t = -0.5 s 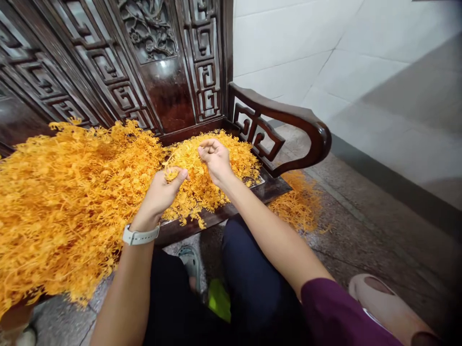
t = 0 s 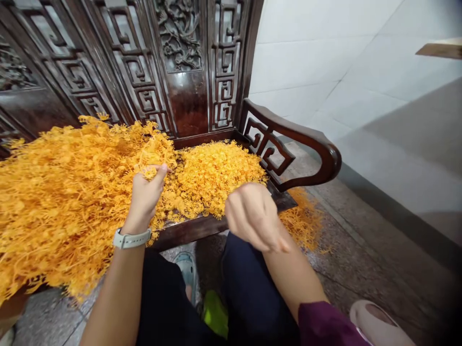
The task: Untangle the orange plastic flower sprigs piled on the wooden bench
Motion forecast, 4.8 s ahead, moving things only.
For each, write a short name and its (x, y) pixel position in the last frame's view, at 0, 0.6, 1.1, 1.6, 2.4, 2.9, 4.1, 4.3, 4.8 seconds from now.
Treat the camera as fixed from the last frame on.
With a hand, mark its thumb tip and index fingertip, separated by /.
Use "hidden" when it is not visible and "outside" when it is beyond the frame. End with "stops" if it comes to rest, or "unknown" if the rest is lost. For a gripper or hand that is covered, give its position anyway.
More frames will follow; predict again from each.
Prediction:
orange plastic flower sprig: (160, 161) (171, 168) (174, 171) (151, 162) (195, 163) (192, 155) (154, 136) (171, 138) (205, 153)
left hand: (169, 165)/(168, 172) (183, 170)/(178, 176) (174, 164)/(173, 172) (156, 168)/(159, 170) (202, 170)/(197, 175) (207, 172)/(203, 176) (161, 141)/(160, 149) (173, 142)/(169, 151) (212, 147)/(205, 158)
right hand: (278, 235)/(265, 228) (198, 154)/(194, 159) (187, 186)/(192, 190) (216, 156)/(213, 169) (213, 161)/(210, 167) (214, 162)/(217, 153) (229, 181)/(225, 181) (234, 167)/(217, 181) (225, 163)/(222, 163)

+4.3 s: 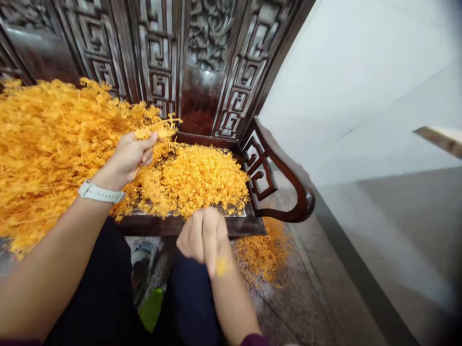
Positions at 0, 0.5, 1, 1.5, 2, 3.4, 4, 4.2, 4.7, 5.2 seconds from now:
orange plastic flower sprig: (157, 130) (187, 155) (191, 170) (164, 175) (129, 137) (134, 193) (125, 191) (136, 193) (151, 185) (149, 195)
left hand: (159, 135)/(151, 143) (195, 152)/(185, 160) (198, 165)/(179, 173) (166, 141)/(157, 150) (128, 129)/(117, 139) (141, 175)/(137, 179) (130, 155)/(119, 155) (134, 154)/(136, 157) (154, 169)/(151, 175) (156, 175)/(153, 184)
right hand: (202, 179)/(185, 187) (202, 172)/(200, 171) (204, 169)/(204, 170) (171, 195)/(185, 186) (165, 281)/(158, 291) (143, 202)/(145, 205) (155, 239)/(158, 235) outside (191, 185)/(183, 193) (198, 186)/(196, 185)

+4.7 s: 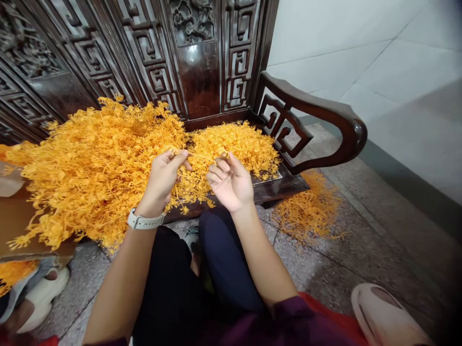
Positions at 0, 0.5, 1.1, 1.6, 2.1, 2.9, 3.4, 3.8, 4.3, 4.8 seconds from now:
orange plastic flower sprig: (193, 165) (192, 177) (201, 198) (223, 186) (208, 183) (212, 173) (223, 182) (242, 216) (204, 187) (210, 182)
left hand: (190, 152)/(188, 160) (192, 158)/(192, 167) (218, 191)/(199, 195) (223, 178)/(225, 164) (202, 175)/(207, 172) (205, 174)/(206, 172) (223, 181)/(211, 194) (221, 181)/(206, 202) (200, 162)/(187, 182) (201, 146)/(209, 163)
right hand: (230, 152)/(224, 163) (234, 155)/(231, 155) (208, 186)/(207, 180) (232, 174)/(231, 176) (215, 184)/(214, 186) (221, 177)/(221, 179) (225, 173)/(226, 177) (242, 164)/(241, 168) (275, 158)/(247, 177) (218, 173)/(220, 162)

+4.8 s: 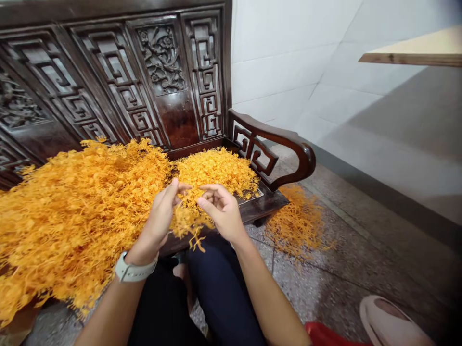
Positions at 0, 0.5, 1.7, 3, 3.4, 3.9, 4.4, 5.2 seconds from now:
orange plastic flower sprig: (189, 211) (192, 203) (206, 208) (191, 241) (197, 238) (198, 234) (184, 234) (200, 208)
left hand: (178, 179)/(188, 192) (189, 186)/(192, 178) (207, 211)/(198, 221) (193, 209)/(183, 214) (205, 207)/(196, 224) (212, 213)/(197, 230) (199, 215)/(190, 230) (201, 203)/(202, 205)
right hand: (196, 202)/(198, 191) (185, 210)/(186, 198) (213, 198)/(219, 188) (232, 175)/(222, 172) (211, 198)/(207, 192) (207, 201)/(214, 204) (201, 182)/(201, 185) (194, 217)/(202, 203)

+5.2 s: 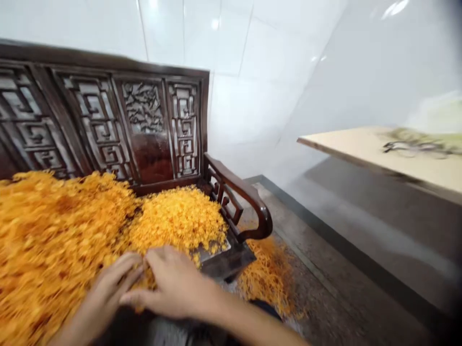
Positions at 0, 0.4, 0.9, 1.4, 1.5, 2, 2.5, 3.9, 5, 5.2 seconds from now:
orange plastic flower sprig: (143, 277) (143, 280) (147, 241) (155, 238) (159, 236) (165, 253) (131, 234) (126, 235) (118, 235) (130, 250)
left hand: (146, 268)/(150, 269) (143, 274)/(155, 262) (141, 245)/(138, 242) (144, 245)/(141, 236) (144, 245)/(144, 237) (155, 236)/(154, 239) (148, 238)/(144, 242) (120, 225)/(106, 226) (143, 227)/(138, 235) (159, 234)/(152, 243)
right hand: (126, 298)/(149, 267) (150, 274)/(152, 276) (161, 230)/(170, 237) (182, 218)/(186, 225) (187, 215)/(192, 225) (181, 235)/(182, 213) (171, 250)/(175, 238) (141, 319)/(148, 319) (187, 227)/(189, 229) (163, 250)/(167, 244)

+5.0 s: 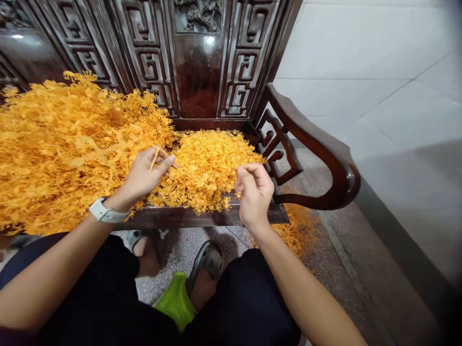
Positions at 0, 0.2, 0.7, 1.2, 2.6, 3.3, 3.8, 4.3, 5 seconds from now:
orange plastic flower sprig: (155, 159) (166, 177) (144, 151) (132, 138) (115, 141) (141, 159) (146, 154) (139, 149) (129, 143)
left hand: (180, 158)/(174, 165) (195, 170)/(187, 177) (165, 158)/(151, 153) (155, 140)/(136, 142) (140, 140)/(123, 143) (173, 161)/(163, 163) (167, 162)/(157, 156) unknown
right hand: (230, 170)/(230, 173) (198, 187)/(201, 182) (227, 174)/(227, 186) (237, 166)/(215, 175) (236, 246)/(220, 237) (195, 188)/(200, 188) (183, 219)/(166, 213) unknown

